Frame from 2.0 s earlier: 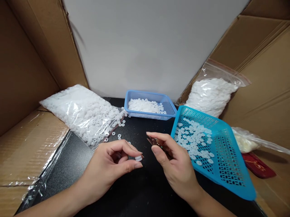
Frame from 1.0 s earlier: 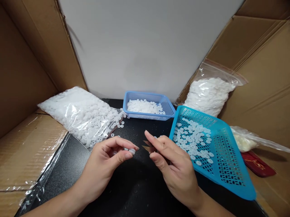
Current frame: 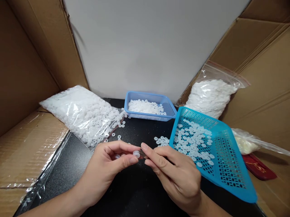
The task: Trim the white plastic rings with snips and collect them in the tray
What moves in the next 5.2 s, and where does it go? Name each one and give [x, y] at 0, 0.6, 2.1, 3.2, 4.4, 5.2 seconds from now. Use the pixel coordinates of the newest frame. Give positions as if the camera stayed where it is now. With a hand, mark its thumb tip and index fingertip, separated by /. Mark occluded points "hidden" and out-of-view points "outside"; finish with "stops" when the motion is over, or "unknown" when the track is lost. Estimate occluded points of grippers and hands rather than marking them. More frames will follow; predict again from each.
small metal snips: [143, 155] [143, 158] [144, 160] hidden [138, 177] [132, 208]
left hand: [141, 155]/[141, 151] [142, 159]/[142, 155] [143, 161]/[144, 158] [142, 161]/[147, 155] [128, 124]/[130, 131] [134, 145]/[132, 147]
right hand: [150, 157]/[140, 142] [150, 157]/[137, 145] [151, 158]/[139, 149] [158, 146]/[148, 131] [125, 171]/[138, 182] [115, 216]/outside

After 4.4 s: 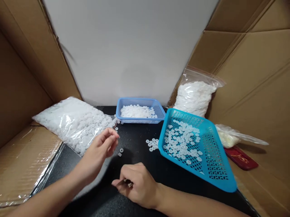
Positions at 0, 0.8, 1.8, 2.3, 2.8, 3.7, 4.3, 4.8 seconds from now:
small metal snips: [128, 182] [124, 213] [115, 212] [130, 190] [145, 154] [148, 163] [161, 164] [162, 166]
stack of white plastic rings: hidden hidden hidden hidden [129, 150] [135, 157] [141, 163] [141, 160]
left hand: [118, 132]/[120, 138] [126, 151]/[125, 154] [115, 140]/[113, 134] [118, 137]/[116, 133] [134, 150]/[128, 149] [140, 160]/[136, 150] [141, 157]/[145, 145] [145, 166]/[140, 151]
right hand: [115, 177]/[129, 187] outside outside [116, 191]/[116, 198] [128, 154]/[126, 143] [132, 161]/[129, 156] [137, 170]/[137, 158] [139, 163]/[139, 156]

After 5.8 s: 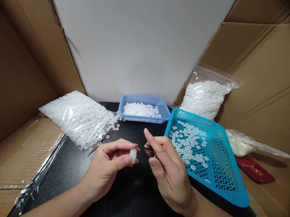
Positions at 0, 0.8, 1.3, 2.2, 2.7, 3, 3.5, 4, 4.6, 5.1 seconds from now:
small metal snips: [150, 151] [138, 153] [137, 154] [137, 156] [137, 158] [138, 157] [155, 162] stops
stack of white plastic rings: [133, 156] [131, 154] [131, 156] [131, 157] [131, 158] [132, 157] [136, 159] [135, 163] [135, 166] [135, 167]
left hand: [136, 158]/[136, 147] [136, 153]/[132, 146] [137, 154]/[134, 148] [135, 160]/[136, 151] [135, 161]/[135, 151] [137, 160]/[136, 148] [140, 164]/[136, 132] [141, 160]/[141, 139] [142, 163]/[144, 142] [137, 159]/[143, 144]
right hand: [152, 160]/[143, 130] [143, 155]/[133, 142] [145, 156]/[134, 144] [145, 158]/[133, 146] [145, 159]/[132, 145] [147, 156]/[134, 145] [135, 167]/[134, 150] [133, 166]/[132, 159] [132, 170]/[132, 163] [133, 171]/[133, 162]

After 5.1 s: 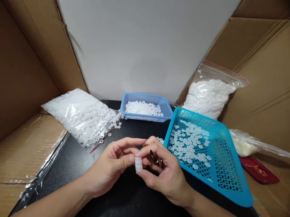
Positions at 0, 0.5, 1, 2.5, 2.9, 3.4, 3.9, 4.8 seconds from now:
small metal snips: [156, 159] [156, 159] [156, 160] [157, 158] [153, 152] [142, 158] [141, 160] hidden
stack of white plastic rings: [139, 164] [139, 164] [139, 165] [139, 155] [134, 151] [133, 154] [134, 155] [137, 157]
left hand: [141, 156]/[146, 142] [141, 156]/[148, 143] [144, 161]/[149, 145] [146, 164]/[143, 144] [140, 158]/[138, 141] [141, 162]/[138, 147] [141, 162]/[141, 154] [141, 163]/[143, 153]
right hand: [135, 168]/[136, 160] [136, 168]/[137, 161] [136, 168]/[137, 160] [141, 156]/[139, 152] [156, 160]/[142, 137] [147, 159]/[137, 150] [147, 159]/[136, 150] unknown

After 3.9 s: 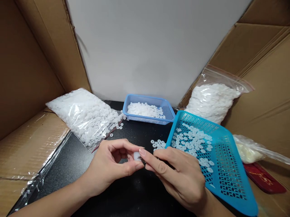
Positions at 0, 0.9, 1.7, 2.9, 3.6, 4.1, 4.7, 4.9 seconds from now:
small metal snips: [144, 162] hidden [137, 165] [133, 165] [134, 164] [149, 158] [160, 168] [163, 170]
left hand: [144, 164]/[143, 155] [143, 164]/[146, 154] [139, 107]/[138, 102] unknown

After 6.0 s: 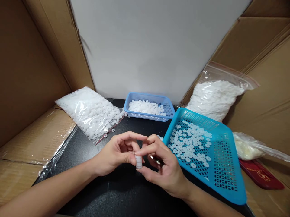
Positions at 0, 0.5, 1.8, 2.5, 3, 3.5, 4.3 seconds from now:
small metal snips: [156, 160] [156, 160] [156, 161] [156, 158] [158, 160] [161, 157] [160, 148]
stack of white plastic rings: [139, 161] [140, 160] [140, 162] [140, 158] [139, 155] [144, 151] [145, 144]
left hand: [143, 162]/[147, 140] [142, 161]/[147, 140] [142, 161]/[146, 143] [142, 160]/[145, 139] [142, 157]/[140, 138] [140, 150]/[140, 141] [147, 139]/[146, 135]
right hand: [136, 166]/[135, 157] [137, 164]/[136, 156] [136, 167]/[137, 158] [137, 164]/[138, 154] [138, 158]/[140, 153] [142, 153]/[142, 151] [142, 146]/[144, 144]

